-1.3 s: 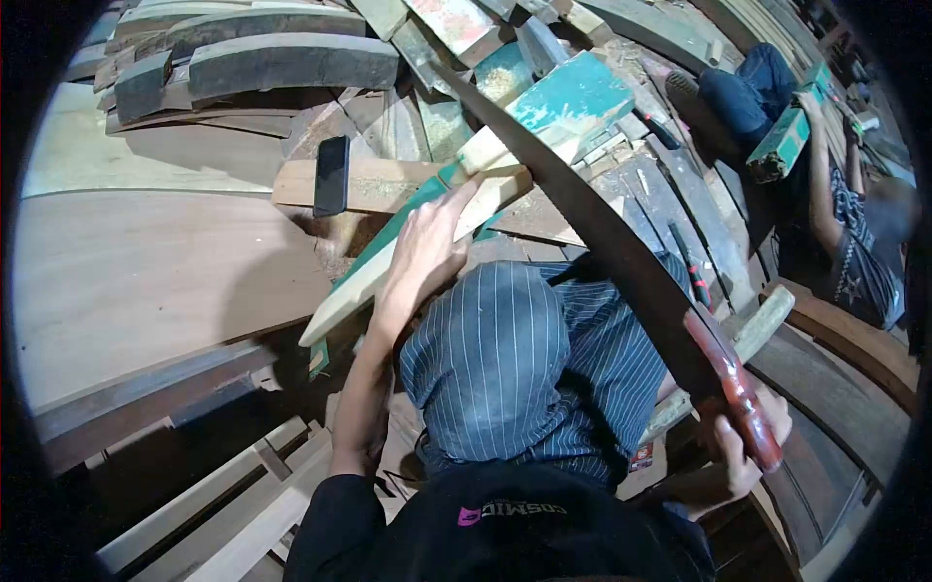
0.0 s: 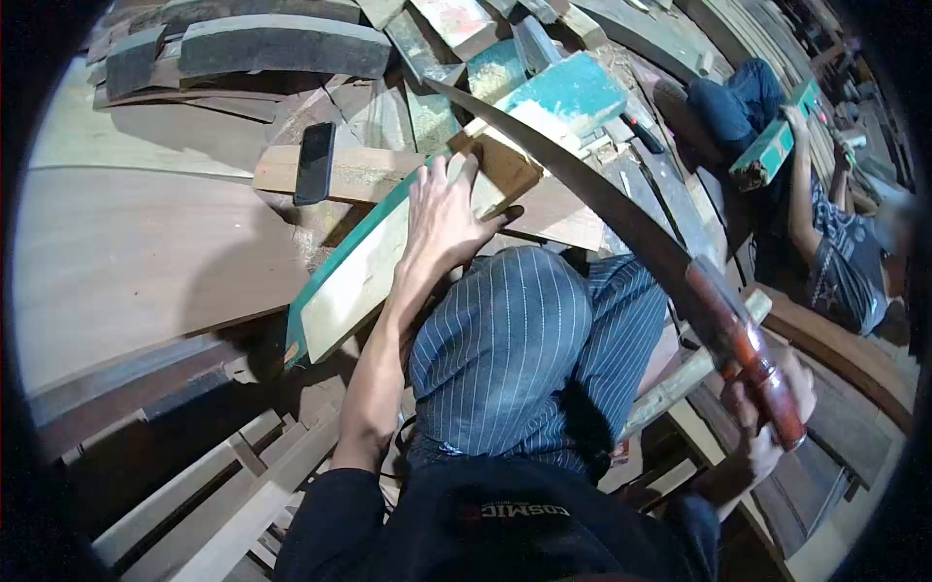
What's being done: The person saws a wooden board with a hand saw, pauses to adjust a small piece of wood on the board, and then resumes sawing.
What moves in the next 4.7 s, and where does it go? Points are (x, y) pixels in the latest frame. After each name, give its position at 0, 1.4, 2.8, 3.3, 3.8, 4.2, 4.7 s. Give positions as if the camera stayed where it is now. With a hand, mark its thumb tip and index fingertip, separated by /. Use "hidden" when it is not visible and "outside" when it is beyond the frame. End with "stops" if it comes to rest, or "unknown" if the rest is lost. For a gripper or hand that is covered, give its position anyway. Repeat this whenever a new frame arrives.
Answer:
hand saw with red-brown handle: (652, 244) (628, 235) (642, 244) (655, 295) (636, 290) (607, 241) (570, 185)
left hand: (515, 215)/(471, 154) (497, 204)/(467, 161) (458, 208)/(467, 154) (459, 205)/(460, 156) (449, 206)/(460, 153) (469, 225)/(460, 155) (468, 226)/(461, 157)
right hand: (728, 399)/(752, 375) (695, 374)/(713, 358) (703, 386)/(711, 378) (672, 418)/(700, 402) (668, 439)/(693, 389) (668, 404)/(691, 386) (624, 306)/(633, 298)

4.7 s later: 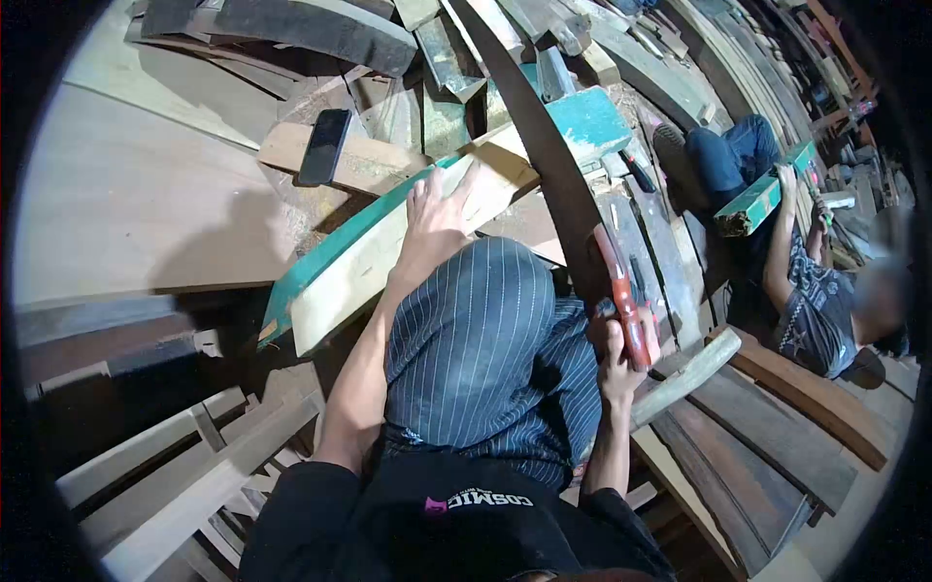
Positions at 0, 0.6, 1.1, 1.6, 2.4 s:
hand saw with red-brown handle: (572, 204) (573, 202) (587, 198) (589, 211) (615, 304)
left hand: (467, 230)/(474, 163) (475, 225)/(480, 166) (486, 231)/(478, 163) stops
right hand: (607, 319)/(616, 314) (614, 315)/(618, 322) (625, 303)/(629, 308) (619, 317)/(634, 320) (650, 412)/(657, 411)

